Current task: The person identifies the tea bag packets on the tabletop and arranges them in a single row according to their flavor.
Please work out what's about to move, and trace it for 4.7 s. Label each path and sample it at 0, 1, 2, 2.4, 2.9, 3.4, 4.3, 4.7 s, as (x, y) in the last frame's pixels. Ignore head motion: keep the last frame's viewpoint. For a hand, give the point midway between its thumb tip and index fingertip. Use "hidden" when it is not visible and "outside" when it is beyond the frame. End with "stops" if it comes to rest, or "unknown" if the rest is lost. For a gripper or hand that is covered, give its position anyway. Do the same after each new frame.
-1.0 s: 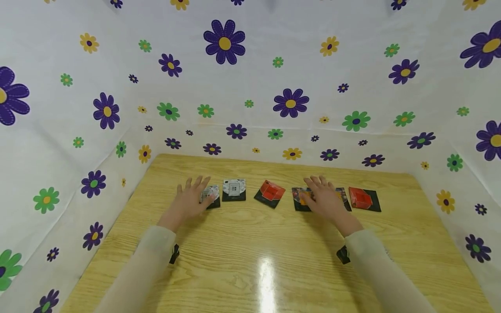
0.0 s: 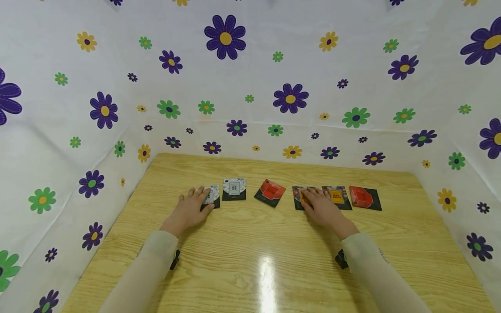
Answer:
white and black tea bag packet: (210, 197) (206, 206) (204, 220) stops
left hand: (214, 195) (211, 204) (209, 217) (209, 219) unknown

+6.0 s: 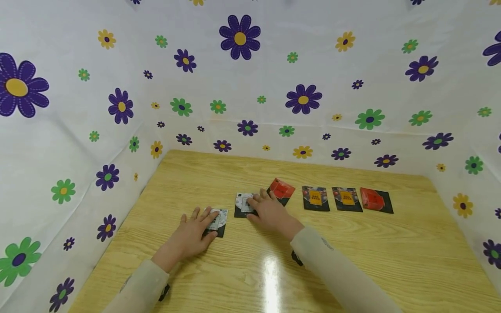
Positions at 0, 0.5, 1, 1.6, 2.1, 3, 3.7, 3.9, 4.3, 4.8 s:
white and black tea bag packet: (247, 205) (245, 213) (244, 218) (241, 222) stops
red and black tea bag packet: (280, 192) (280, 192) (280, 192) (280, 192) (280, 192) (277, 198) (278, 212) (279, 215) (280, 221) (280, 225)
right hand: (249, 207) (247, 214) (245, 219) (243, 224) (253, 209) (275, 199) (277, 213) (277, 215) (278, 221) (282, 222)

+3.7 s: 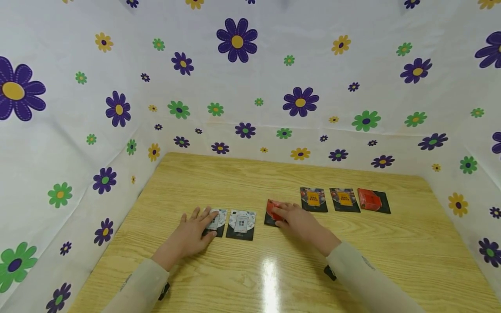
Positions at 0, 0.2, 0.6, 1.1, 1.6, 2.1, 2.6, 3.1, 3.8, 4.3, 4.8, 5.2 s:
red and black tea bag packet: (276, 214) (277, 216) (278, 223) (279, 226) stops
right hand: (275, 214) (275, 217) (277, 222) (281, 223) (281, 225) (284, 220) (311, 206) (350, 194) (371, 195) stops

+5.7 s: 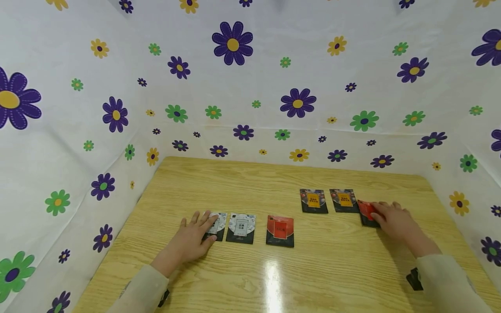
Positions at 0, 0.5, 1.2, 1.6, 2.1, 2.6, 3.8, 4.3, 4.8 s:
red and black tea bag packet: (373, 215) (364, 226) (340, 231) (325, 232) (315, 233) hidden (312, 234) stops
orange-labelled dark tea bag packet: (344, 201) (344, 201) (344, 201) (344, 201) (344, 201) (344, 201) (344, 201) (347, 205) (350, 213)
right hand: (370, 207) (360, 218) (336, 223) (322, 224) (312, 225) unknown

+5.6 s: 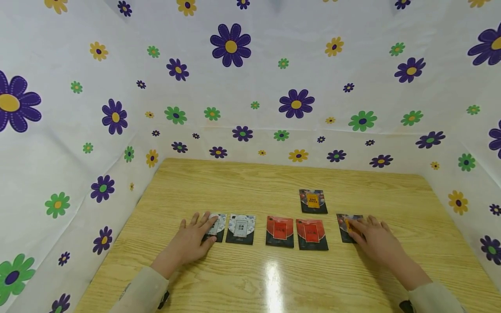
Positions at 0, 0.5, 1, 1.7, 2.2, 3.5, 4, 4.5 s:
orange-labelled dark tea bag packet: (313, 202) (313, 202) (313, 202) (313, 202) (313, 201) (361, 205) (374, 213) (376, 214)
right hand: (346, 225) (347, 231) (347, 231) (314, 199) (307, 198) (354, 201) (366, 208) (366, 212)

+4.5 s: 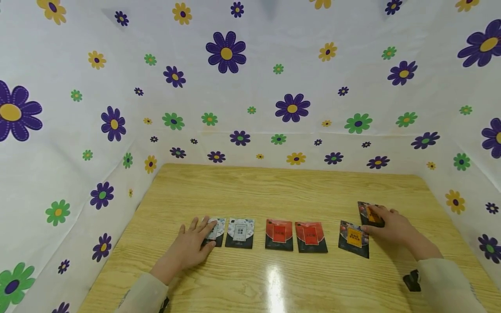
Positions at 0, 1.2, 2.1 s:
orange-labelled dark tea bag packet: (374, 215) (380, 220) (382, 235)
right hand: (364, 214) (372, 215) (372, 228)

